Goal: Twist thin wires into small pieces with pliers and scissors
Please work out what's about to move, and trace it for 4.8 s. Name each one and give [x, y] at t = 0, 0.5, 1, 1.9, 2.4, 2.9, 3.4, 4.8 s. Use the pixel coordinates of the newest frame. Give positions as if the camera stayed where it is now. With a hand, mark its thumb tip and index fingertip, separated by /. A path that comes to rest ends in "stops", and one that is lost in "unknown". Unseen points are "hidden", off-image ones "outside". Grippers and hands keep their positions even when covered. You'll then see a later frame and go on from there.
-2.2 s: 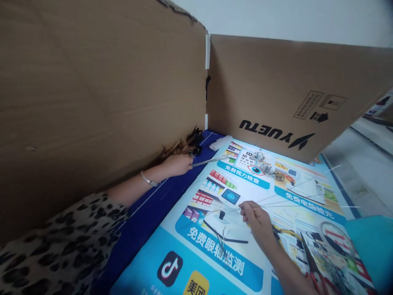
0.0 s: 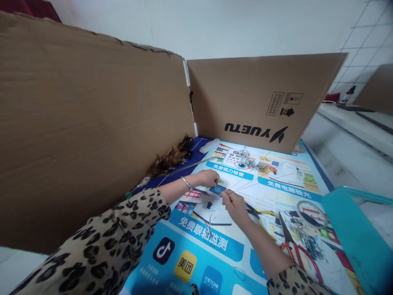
small bunch of thin wires: [235, 188] [235, 188] [234, 189] [234, 188] [236, 187] [260, 175] [258, 175] [238, 173]
right hand: [224, 194]/[224, 204] [224, 193]/[224, 204] [224, 194]/[223, 204] [223, 195]/[222, 203] [225, 193]/[224, 201] [249, 177]/[247, 185] [247, 180]/[245, 187] [231, 188]/[230, 189]

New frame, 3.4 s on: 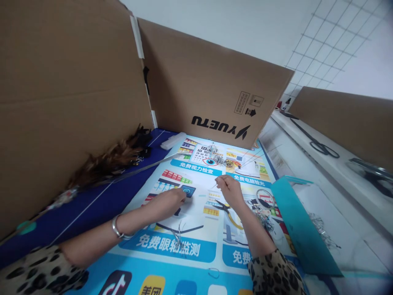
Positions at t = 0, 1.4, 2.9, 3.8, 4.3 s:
small bunch of thin wires: [230, 173] [209, 172] [202, 179] [203, 181] [206, 181]
left hand: [183, 200]/[183, 204] [205, 179]/[207, 183] [190, 177]/[189, 181] [191, 180]/[190, 184] [193, 179]/[193, 184]
right hand: [219, 179]/[217, 186] [202, 188]/[200, 188] [207, 179]/[207, 181] [208, 179]/[210, 184] [211, 179]/[213, 183]

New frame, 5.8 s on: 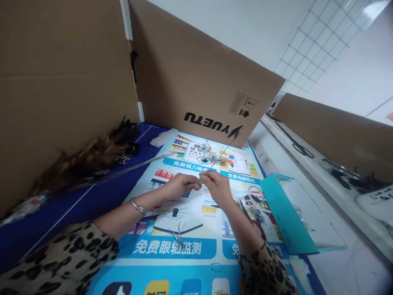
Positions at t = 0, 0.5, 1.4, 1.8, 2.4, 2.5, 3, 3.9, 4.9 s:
small bunch of thin wires: [206, 170] [205, 166] [208, 181] [211, 177] [207, 176] [207, 177] [200, 180] stops
left hand: [199, 186]/[199, 190] [200, 188]/[200, 192] [192, 184]/[196, 187] [187, 180]/[190, 179] [177, 177]/[182, 175] [180, 177]/[183, 175] [176, 181]/[175, 183] [165, 204]/[165, 204] [157, 218]/[156, 217]
right hand: [203, 176]/[199, 179] [203, 177]/[199, 179] [217, 178]/[213, 178] [224, 176]/[219, 176] [224, 175]/[221, 176] [223, 175]/[220, 176] [216, 176]/[213, 176] stops

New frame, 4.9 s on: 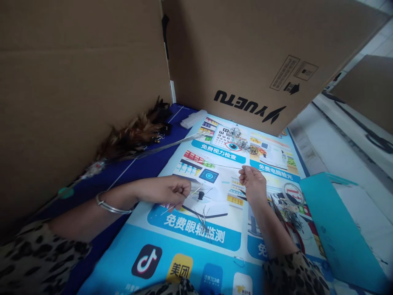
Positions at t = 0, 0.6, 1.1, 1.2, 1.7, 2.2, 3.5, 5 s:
small bunch of thin wires: [226, 167] [227, 167] [226, 167] [227, 167] [224, 166] [227, 171] [218, 138] [219, 165]
left hand: [184, 202]/[183, 200] [182, 207]/[183, 206] [180, 203]/[185, 204] [179, 204]/[183, 206] [185, 176]/[187, 175] [209, 167]/[205, 172] [210, 163]/[210, 165] [216, 170]/[213, 175]
right hand: [248, 168]/[244, 167] [247, 168]/[244, 167] [247, 169]/[244, 167] [247, 168]/[244, 167] [248, 167]/[244, 167] [253, 167]/[250, 167] [224, 118]/[224, 127] [288, 235]/[285, 221]

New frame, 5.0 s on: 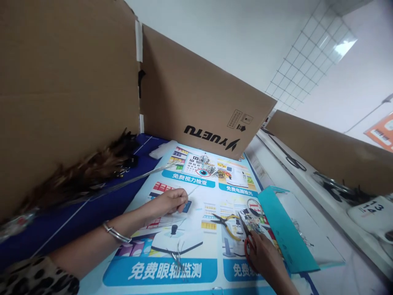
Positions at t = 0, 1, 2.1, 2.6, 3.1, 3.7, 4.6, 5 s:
red-handled scissors: [247, 236] [251, 240] [218, 239] [218, 244] [217, 238] [211, 227] [209, 229] [219, 237]
small bunch of thin wires: [192, 192] [200, 205] [203, 223] [203, 225] [200, 223] [196, 220] [194, 219] [183, 223]
left hand: [189, 198]/[186, 203] [197, 208]/[190, 220] [202, 224]/[193, 235] [203, 228]/[191, 239] unknown
right hand: [253, 243]/[250, 231] [248, 242]/[247, 228] [209, 242]/[208, 234] [207, 254]/[208, 237] [208, 249]/[210, 246] [205, 238]/[206, 237] [203, 237]/[205, 239] [215, 246]/[216, 237]

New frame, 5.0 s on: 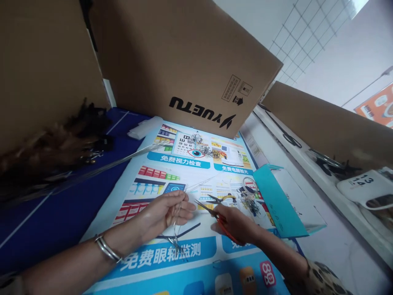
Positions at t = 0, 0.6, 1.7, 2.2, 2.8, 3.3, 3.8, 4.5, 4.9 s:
red-handled scissors: [219, 219] [236, 230] stops
small bunch of thin wires: [179, 210] [180, 213] [176, 179] [177, 178] [191, 185] [227, 191] [227, 182] [227, 187] [222, 186]
left hand: [188, 197]/[187, 199] [187, 194]/[189, 199] [142, 186]/[143, 191] [142, 189]/[142, 188] [177, 185]/[183, 184] [226, 187]/[226, 187] [229, 186]/[231, 191] [213, 187]/[220, 186] [214, 190]/[216, 188]
right hand: [215, 229]/[215, 220] [244, 232]/[231, 220] [210, 180]/[209, 182] [210, 182]/[208, 181] [205, 191]/[203, 192] [227, 200]/[224, 202] [216, 192]/[215, 200] [242, 193]/[236, 185] [232, 191]/[227, 190]

